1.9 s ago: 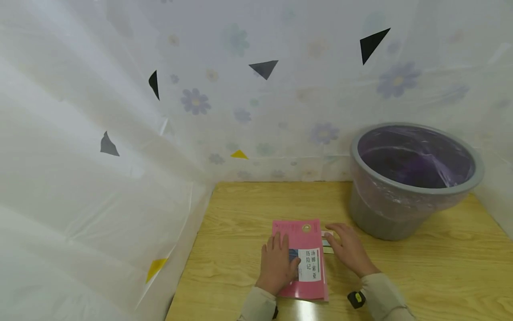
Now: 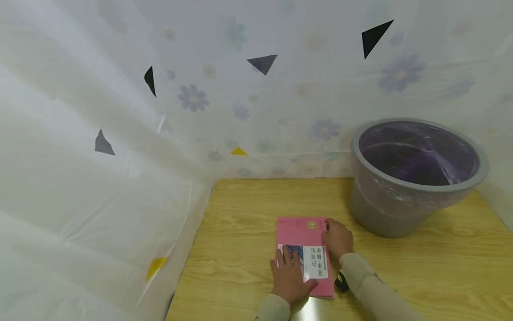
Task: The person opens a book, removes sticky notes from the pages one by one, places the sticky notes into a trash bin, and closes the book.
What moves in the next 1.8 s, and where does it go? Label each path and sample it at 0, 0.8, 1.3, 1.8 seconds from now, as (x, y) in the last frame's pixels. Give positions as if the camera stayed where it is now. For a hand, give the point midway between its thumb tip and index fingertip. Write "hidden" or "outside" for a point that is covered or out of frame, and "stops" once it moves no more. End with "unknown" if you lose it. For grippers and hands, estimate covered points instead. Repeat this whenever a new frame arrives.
left hand: (308, 265) (302, 258) (317, 252) (292, 253)
right hand: (328, 225) (321, 225) (314, 231) (304, 242)

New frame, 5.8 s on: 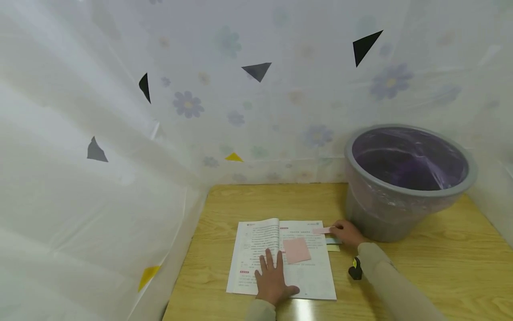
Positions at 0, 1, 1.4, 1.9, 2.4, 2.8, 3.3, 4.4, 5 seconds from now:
narrow pink sticky tab: (324, 230) (324, 229) (324, 229) (324, 230) (325, 229) (326, 227) (316, 223) (390, 182) (400, 179)
right hand: (333, 230) (335, 230) (334, 229) (335, 229) (335, 229) (336, 227) (327, 225) (409, 192) (419, 185)

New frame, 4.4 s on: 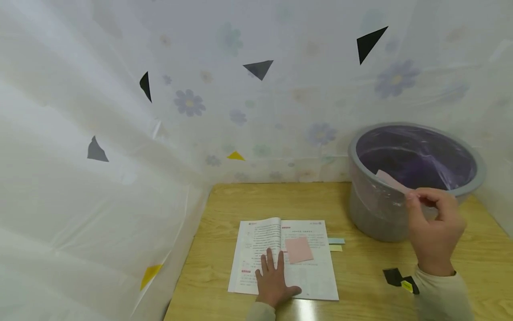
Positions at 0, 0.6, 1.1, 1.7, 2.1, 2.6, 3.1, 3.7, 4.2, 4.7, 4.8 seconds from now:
narrow pink sticky tab: (394, 183) (405, 179) (410, 177) (410, 180) (410, 180) (411, 184) hidden hidden hidden hidden hidden
right hand: (413, 193) (424, 186) (429, 183) (430, 187) (431, 185) (431, 183) (429, 184) (431, 184) (441, 193) (400, 208) (383, 212)

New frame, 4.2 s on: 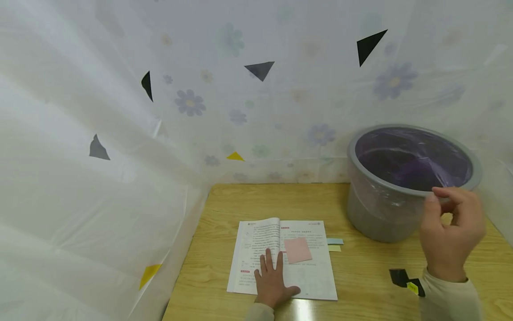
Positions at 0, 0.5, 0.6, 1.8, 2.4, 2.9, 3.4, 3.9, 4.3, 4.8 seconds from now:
right hand: (437, 192) (398, 206) (382, 211) (337, 230) (320, 250) (314, 256) (311, 255) (302, 249) (297, 246) (299, 246)

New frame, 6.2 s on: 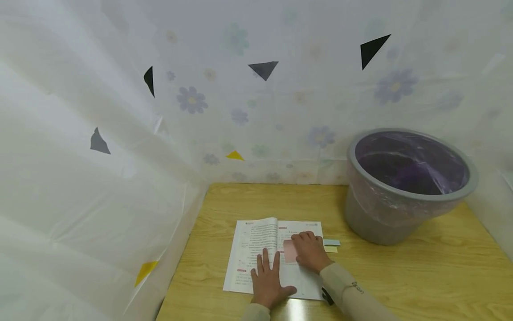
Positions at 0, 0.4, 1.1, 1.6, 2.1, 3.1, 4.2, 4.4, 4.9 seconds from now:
square pink sticky note: (294, 251) (294, 250) (295, 252) (295, 254) (296, 254) (311, 244) (326, 234) (330, 230) (353, 219)
right hand: (297, 247) (296, 247) (297, 248) (297, 250) (298, 249) (316, 242) (335, 234) (342, 231) (364, 221)

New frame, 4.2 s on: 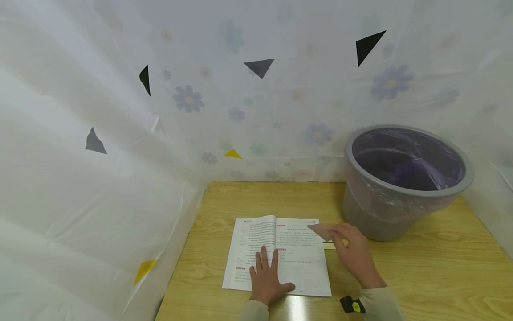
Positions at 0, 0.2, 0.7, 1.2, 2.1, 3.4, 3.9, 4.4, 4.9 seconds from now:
square pink sticky note: (323, 231) (327, 228) (349, 216) (366, 200) (415, 187) (392, 183) (394, 183) (397, 184) hidden
right hand: (333, 231) (339, 228) (361, 218) (383, 207) (432, 190) (409, 187) (410, 188) (412, 186) (418, 186)

